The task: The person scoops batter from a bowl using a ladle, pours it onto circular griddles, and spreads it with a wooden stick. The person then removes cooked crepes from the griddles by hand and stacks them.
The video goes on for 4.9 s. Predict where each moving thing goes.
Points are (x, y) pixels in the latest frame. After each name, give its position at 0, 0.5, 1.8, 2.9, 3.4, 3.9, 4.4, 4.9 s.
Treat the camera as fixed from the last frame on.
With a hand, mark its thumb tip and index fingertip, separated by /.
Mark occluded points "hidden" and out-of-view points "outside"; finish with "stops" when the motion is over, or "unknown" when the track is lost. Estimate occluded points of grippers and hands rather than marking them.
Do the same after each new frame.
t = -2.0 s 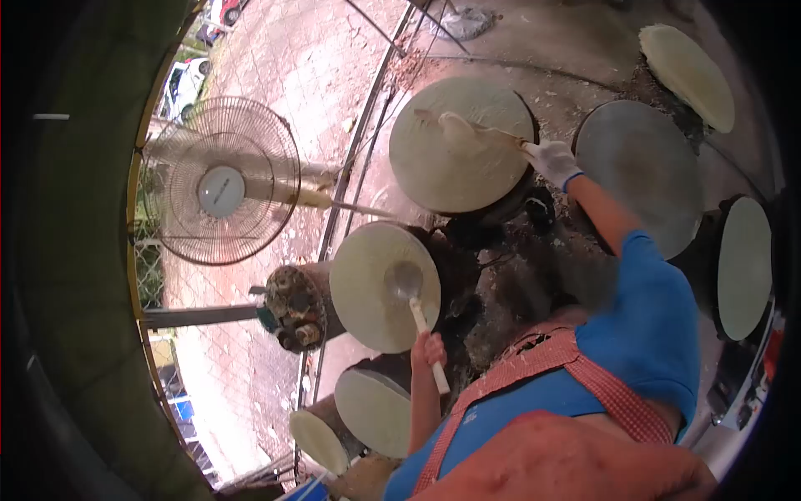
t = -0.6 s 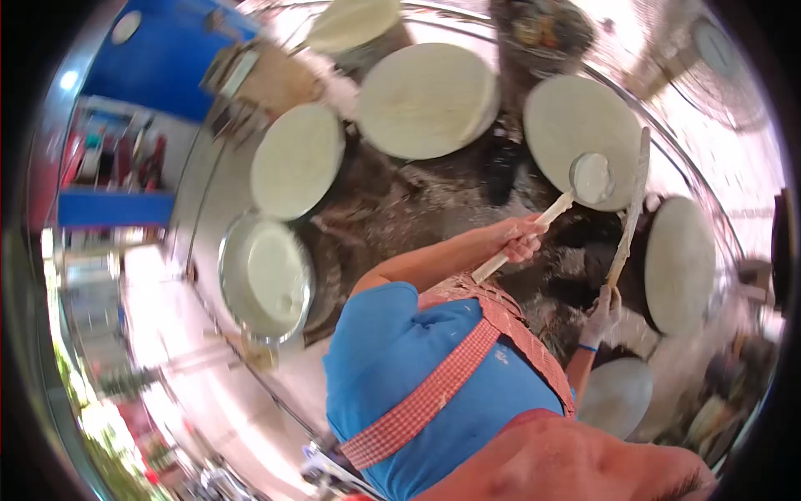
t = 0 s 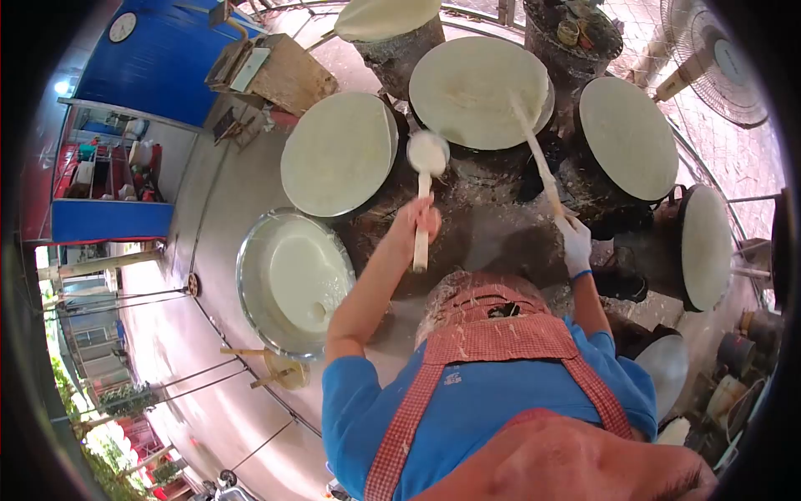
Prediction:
metal ladle with wooden handle: (424, 185) (435, 111) (356, 298) (316, 315) (144, 360) (234, 309) (522, 346) (658, 412)
flat wooden spreading stick: (536, 153) (495, 125) (414, 167) (332, 306) (181, 278) (324, 308) (526, 395) (629, 452)
left hand: (430, 195)/(419, 215) (446, 115)/(445, 122) (361, 311)/(365, 303) (318, 315)/(321, 319) (160, 371)/(157, 364) (239, 324)/(244, 335) (515, 339)/(522, 354) (648, 414)/(653, 408)
right hand: (561, 219)/(561, 216) (529, 173)/(533, 161) (470, 197)/(466, 184) (357, 314)/(368, 303) (240, 296)/(236, 277) (371, 352)/(384, 341) (508, 441)/(511, 436) (582, 469)/(585, 469)

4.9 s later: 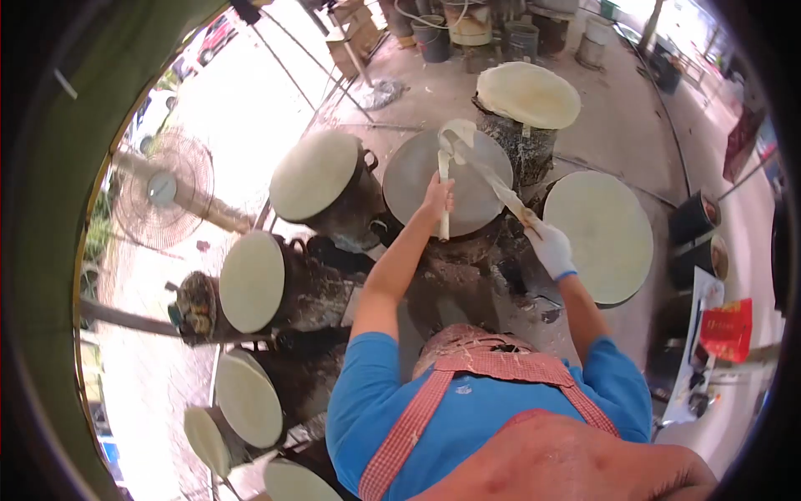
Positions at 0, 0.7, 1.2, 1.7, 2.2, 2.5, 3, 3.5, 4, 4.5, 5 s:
metal ladle with wooden handle: (444, 167) (379, 189) (365, 234) (369, 235) (360, 284) (361, 296) (354, 311) (358, 325) (347, 332) (319, 321) (323, 335)
flat wooden spreading stick: (492, 180) (456, 163) (483, 161) (443, 168) (451, 176) (443, 181) (444, 195) (452, 196) (525, 223) (472, 242) (461, 216)
left hand: (450, 182)/(446, 174) (381, 205)/(370, 183) (369, 261)/(360, 238) (373, 267)/(362, 246) (374, 303)/(362, 293) (376, 313)/(367, 307) (370, 326)/(359, 320) (372, 337)/(365, 335) (354, 346)/(352, 346) (315, 355)/(327, 335) (322, 365)/(332, 348)
right hand: (533, 234)/(535, 224) (469, 193)/(475, 188) (482, 201)/(482, 199) (482, 191)/(478, 192) (495, 184)/(490, 185) (482, 183)/(478, 186) (492, 187)/(488, 190) (506, 176)/(500, 181) (566, 244)/(562, 244) (481, 295)/(487, 288) (470, 258)/(476, 255)

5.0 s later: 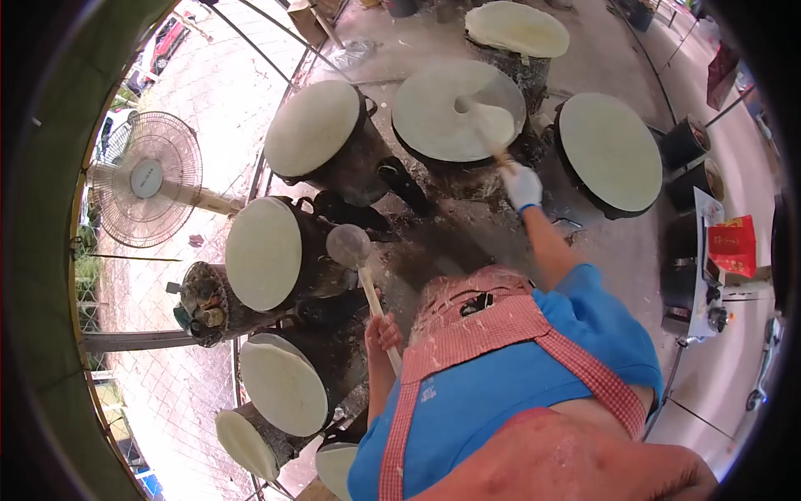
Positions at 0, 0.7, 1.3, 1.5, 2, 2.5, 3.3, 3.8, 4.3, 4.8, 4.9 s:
metal ladle with wooden handle: (367, 283) (399, 259) (409, 255) (393, 260) (387, 248) (408, 152) (384, 213) (407, 385) (444, 413) (431, 418) (434, 422)
flat wooden spreading stick: (488, 135) (507, 102) (497, 112) (518, 105) (511, 98) (529, 124) (441, 175) (318, 324) (344, 410) (183, 406) (172, 401)
large round crepe: (283, 386) (283, 386) (283, 386) (283, 386) (283, 386) (283, 386) (283, 386) (283, 386) (283, 386) (219, 401) (208, 402)
left hand: (373, 317)/(378, 295) (398, 282)/(398, 293) (415, 275)/(413, 286) (396, 277)/(393, 288) (388, 261)/(384, 276) (419, 164)/(411, 170) (392, 224)/(396, 220) (418, 381)/(418, 381) (458, 411)/(462, 413) (447, 414)/(435, 413) (449, 418)/(437, 417)
right hand: (504, 175)/(508, 173) (528, 149)/(530, 147) (513, 129)/(512, 130) (523, 142)/(521, 143) (528, 122)/(530, 123) (548, 157)/(551, 154) (480, 196)/(481, 180) (356, 291)/(344, 281) (312, 366)/(303, 370) (186, 388)/(181, 384) (174, 389)/(168, 386)

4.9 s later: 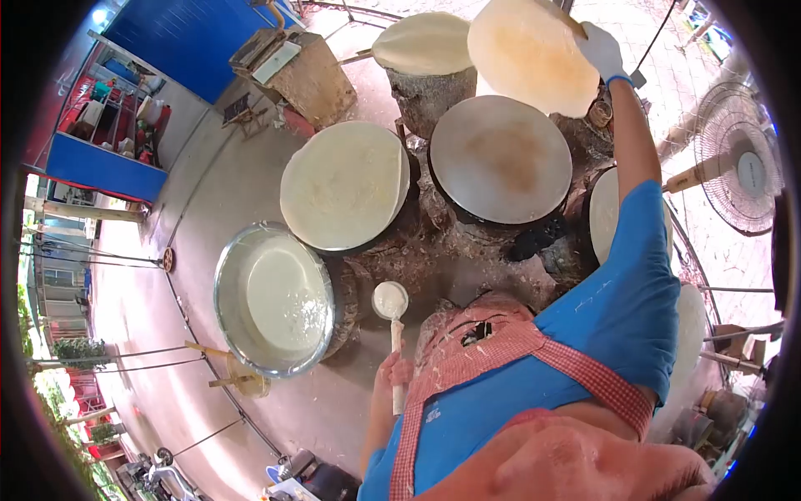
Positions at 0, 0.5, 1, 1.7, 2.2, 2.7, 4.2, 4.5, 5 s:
metal ladle with wooden handle: (396, 334) (376, 324) (378, 308) (358, 329) (330, 381) (334, 329) (284, 341) (291, 342) (205, 349)
flat wooden spreading stick: (558, 15) outside outside (339, 181) (246, 209) hidden (287, 291) (286, 317) (267, 321)
large round crepe: (533, 58) (486, 23) (425, 40) (425, 40) (425, 40) (425, 40) hidden hidden hidden
large round crepe: (343, 185) (343, 185) (343, 185) (343, 185) (338, 164) (356, 41) (434, 43) stops
left hand: (394, 354)/(402, 343) (381, 343)/(384, 331) (381, 325)/(385, 312) (366, 344)/(369, 330) (339, 392)/(338, 400) (341, 345)/(343, 335) (293, 342)/(293, 339) (297, 341)/(297, 341) (210, 352)/(216, 357)
right hand: (576, 34)/(579, 26) outside (472, 24)/(468, 29) (362, 194)/(367, 183) (301, 210)/(309, 203) outside (302, 267)/(304, 261) (295, 299)/(303, 286) (286, 313)/(286, 301)

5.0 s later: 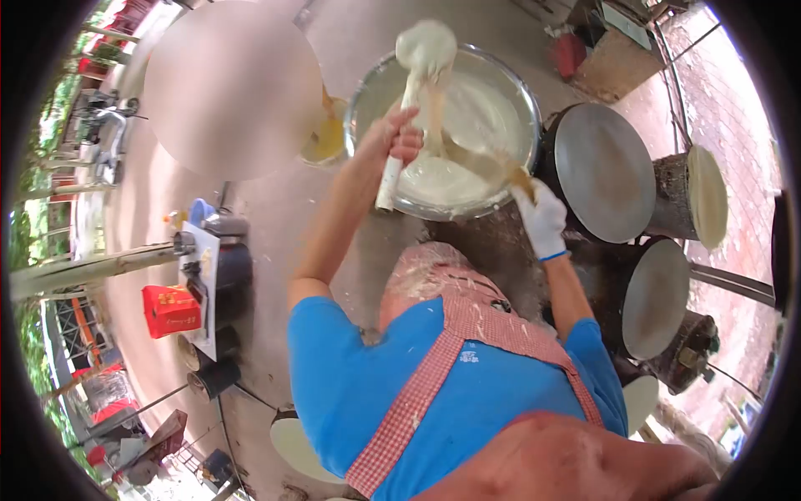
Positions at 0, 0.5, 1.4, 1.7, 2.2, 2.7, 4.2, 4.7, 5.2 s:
metal ladle with wooden handle: (411, 95) (397, 89) (666, 322) (666, 294) (713, 277) (624, 255) (575, 272) (559, 273) (545, 276)
flat wooden spreading stick: (486, 164) (493, 137) (630, 407) (656, 351) (669, 341) (672, 328) (668, 322) (680, 286) (664, 299)
left hand: (414, 107)/(407, 116) (384, 107)/(379, 120) (656, 323)/(653, 321) (659, 304)/(668, 286) (690, 282)/(707, 270) (598, 268)/(610, 251) (558, 302)/(564, 272) (547, 301)/(549, 274) (536, 307)/(534, 277)
right hand: (518, 190)/(529, 183) (520, 205)/(522, 201) (591, 437)/(594, 437) (623, 379)/(626, 378) (649, 352)/(648, 345) (652, 349)/(649, 346) (661, 348)/(660, 341) (663, 332)/(661, 327) (664, 335)/(664, 329)

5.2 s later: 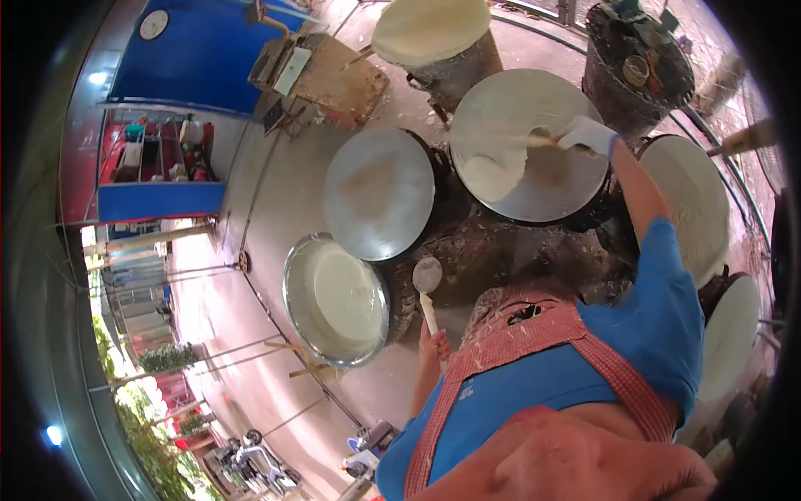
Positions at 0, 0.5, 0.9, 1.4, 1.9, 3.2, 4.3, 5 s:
metal ladle with wooden handle: (428, 308) (407, 308) (393, 325) (403, 324) (426, 319) (414, 299) (453, 238) (353, 346)
flat wooden spreading stick: (519, 139) (580, 221) (555, 237) (529, 220) (549, 228) (570, 186) (532, 236) (367, 272)
left hand: (444, 331)/(428, 315) (412, 331)/(409, 315) (388, 353)/(391, 334) (398, 355)/(405, 337) (418, 338)/(419, 342) (409, 315)/(408, 322) (462, 263)/(459, 260) (365, 358)/(363, 355)
right hand: (573, 141)/(566, 137) (589, 312)/(595, 299) (555, 293)/(561, 285) (531, 254)/(537, 245) (559, 276)/(563, 269) (582, 237)/(586, 228) (551, 295)/(559, 286) (419, 285)/(425, 270)

